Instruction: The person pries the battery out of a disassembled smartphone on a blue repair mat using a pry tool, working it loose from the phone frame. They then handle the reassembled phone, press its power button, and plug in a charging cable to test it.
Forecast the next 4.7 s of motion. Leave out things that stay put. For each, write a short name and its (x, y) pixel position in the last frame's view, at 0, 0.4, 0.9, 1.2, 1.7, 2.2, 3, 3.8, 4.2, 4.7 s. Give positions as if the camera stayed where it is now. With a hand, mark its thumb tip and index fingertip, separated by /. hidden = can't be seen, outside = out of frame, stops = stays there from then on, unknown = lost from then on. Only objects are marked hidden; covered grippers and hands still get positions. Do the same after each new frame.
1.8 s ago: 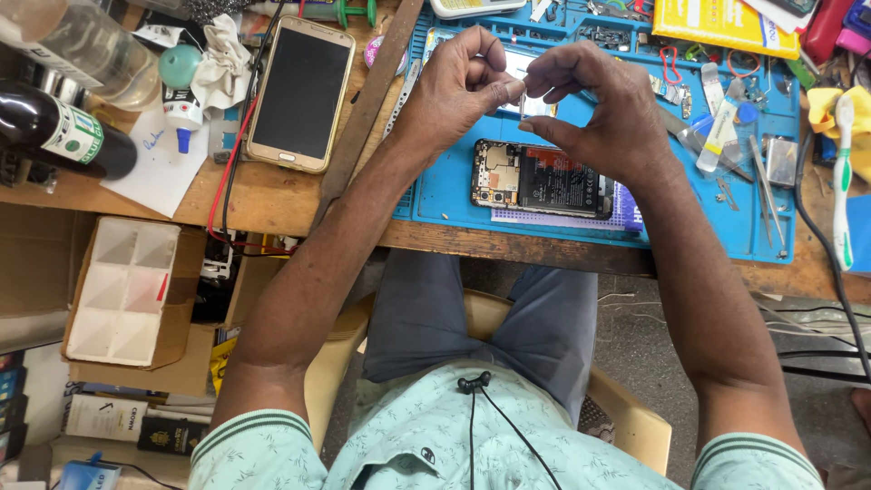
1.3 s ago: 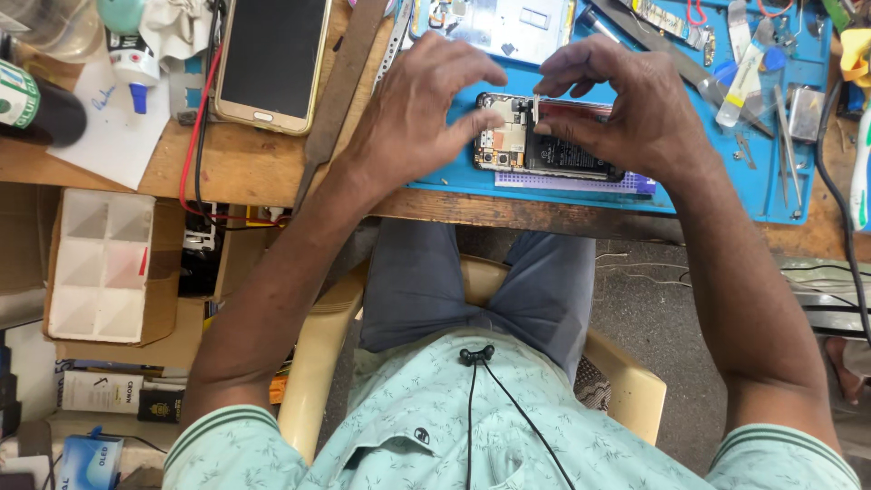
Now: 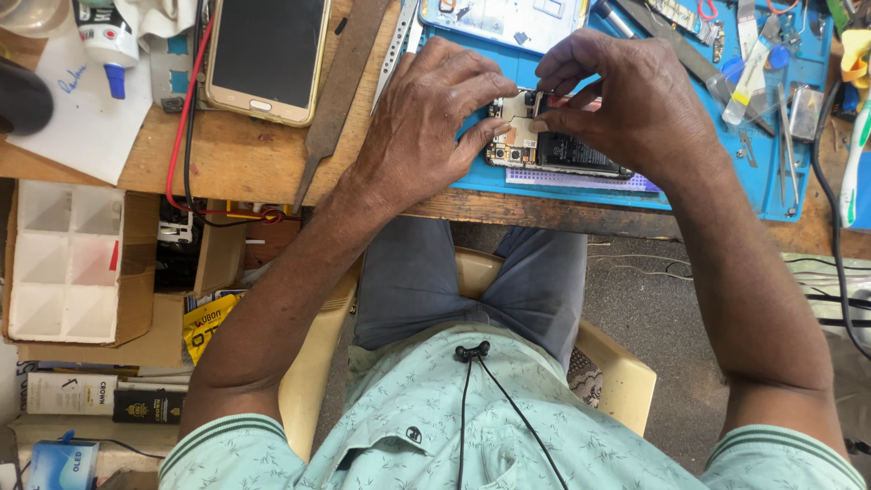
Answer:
precision screwdriver with black and silver handle: (616, 22) (616, 22) (616, 22) (616, 22) (616, 22) (616, 22) outside outside (632, 43) (622, 44)
left hand: (505, 127)/(508, 94) (503, 136)/(512, 99) (515, 160)/(526, 114) (510, 154)/(532, 105) (504, 192)/(518, 110) (501, 182)/(530, 111) stops
right hand: (545, 124)/(546, 77) (558, 113)/(558, 85) (560, 118)/(543, 102) (617, 87)/(599, 75) (647, 97)/(650, 79) (696, 60)/(692, 42) outside outside (616, 57)/(682, 13) (603, 60)/(674, 13)

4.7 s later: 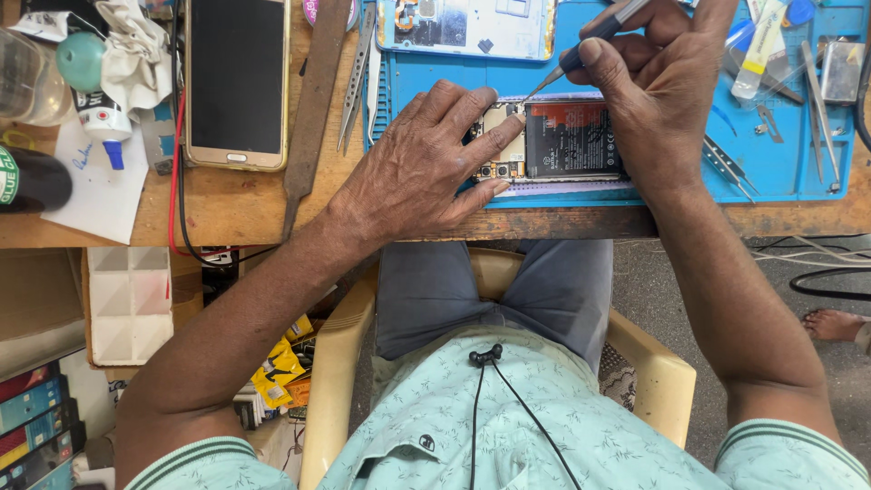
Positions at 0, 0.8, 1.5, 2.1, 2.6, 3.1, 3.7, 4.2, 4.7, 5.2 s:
precision screwdriver with black and silver handle: (604, 29) (608, 30) (612, 35) (602, 26) (605, 27) (606, 31) (553, 48) (568, 45) (553, 35) (564, 46)
right hand: (586, 49)/outside (595, 62)/outside (583, 70)/(682, 5) (588, 48)/outside (592, 48)/outside (593, 55)/outside (527, 67)/(544, 12) (548, 53)/(574, 8) (546, 50)/(576, 13) (529, 62)/(558, 39)

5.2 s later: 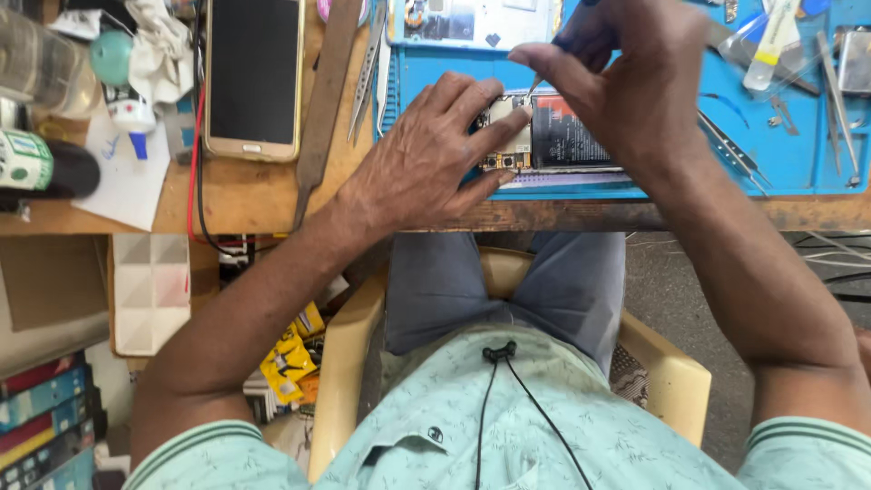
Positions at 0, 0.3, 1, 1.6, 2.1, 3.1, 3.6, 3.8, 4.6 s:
precision screwdriver with black and silver handle: (569, 38) (569, 35) (569, 27) outside outside (636, 44) (630, 51) (613, 73) (585, 64)

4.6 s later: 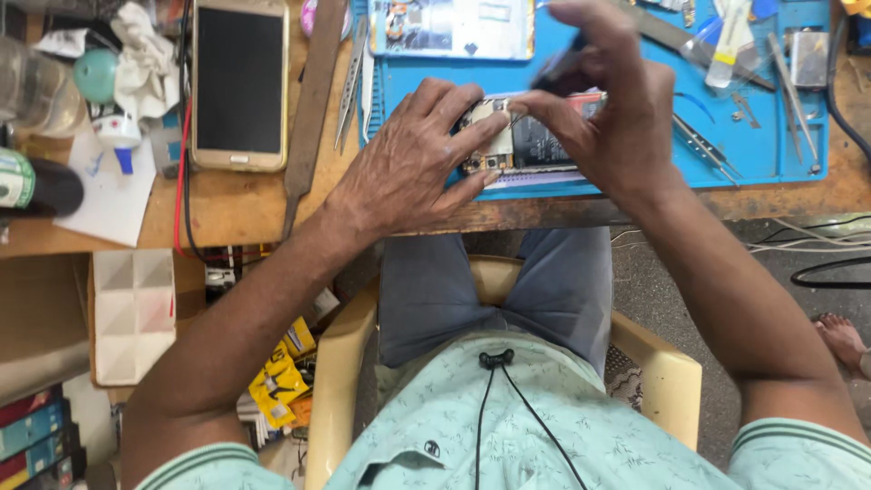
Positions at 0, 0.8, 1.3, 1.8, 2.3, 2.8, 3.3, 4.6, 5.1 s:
precision screwdriver with black and silver handle: (559, 68) (545, 65) (719, 79) (707, 93) (706, 92) (699, 88) (688, 97) (692, 120) (694, 118)
left hand: (483, 180)/(500, 113) (483, 182)/(498, 116) (485, 176)/(495, 102) (408, 28)/(404, 16) (462, 38)/(458, 36) (449, 33)/(454, 34) outside (382, 78)/outside (384, 81)/outside
right hand: (526, 93)/(575, 12) (522, 104)/(539, 29) (681, 108)/(822, 47) (673, 117)/(805, 70) (659, 118)/(797, 71) (654, 114)/(789, 64) (647, 119)/(781, 60) (657, 143)/(777, 92) (653, 146)/(781, 90)

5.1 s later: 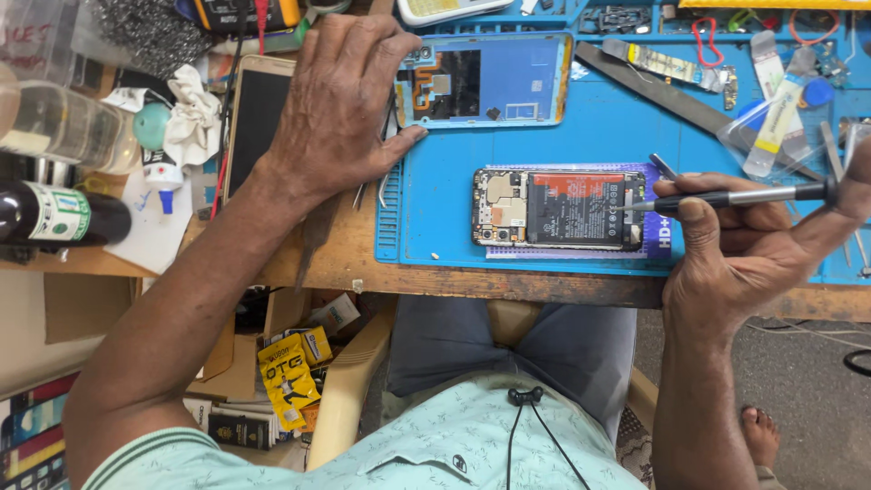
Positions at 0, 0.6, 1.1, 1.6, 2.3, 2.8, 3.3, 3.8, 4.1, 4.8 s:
precision screwdriver with black and silver handle: (731, 199) (732, 196) (781, 200) (807, 214) (797, 221) (799, 215) (786, 208) (783, 194) outside outside
left hand: (412, 133)/(406, 46) (428, 140)/(415, 40) (443, 179)/(445, 99) (568, 300)/(604, 222) (575, 290)/(619, 235) (556, 280)/(619, 241) (574, 283)/(624, 239) (451, 12)/outside outside outside
right hand: (683, 221)/(832, 183) (685, 208)/(831, 171) (726, 203)/outside (761, 211)/outside (762, 212)/outside (765, 216)/outside (756, 214)/outside (744, 191)/outside outside outside

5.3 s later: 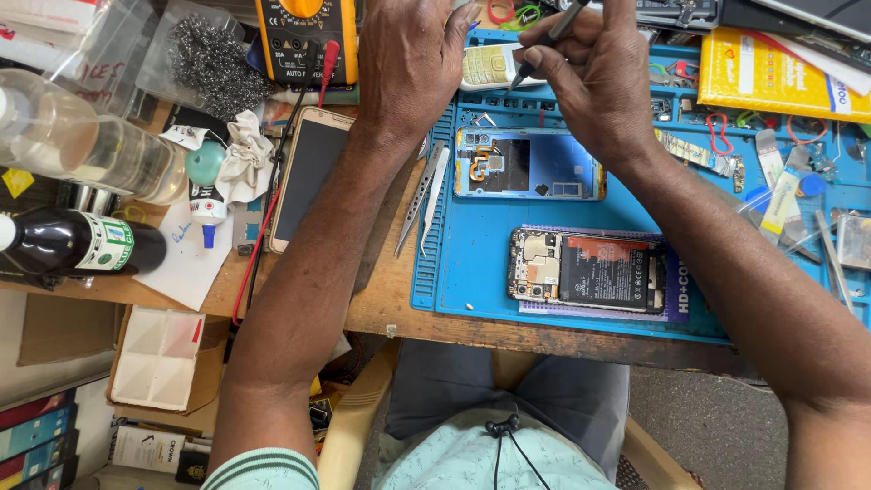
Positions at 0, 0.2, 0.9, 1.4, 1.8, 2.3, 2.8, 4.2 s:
precision screwdriver with black and silver handle: (558, 29) (555, 28) (590, 25) (662, 43) (711, 106) (764, 176) (747, 174) (759, 202)
left hand: (476, 9)/outside (477, 10)/outside (507, 36)/(500, 25) (553, 114)/(561, 92) (616, 161)/(612, 149) (601, 180)/(605, 178) (596, 151)/(608, 140) (630, 213)/(617, 201)
right hand: (538, 50)/(569, 3) (536, 50)/(566, 5) (574, 32)/outside (641, 37)/outside unknown

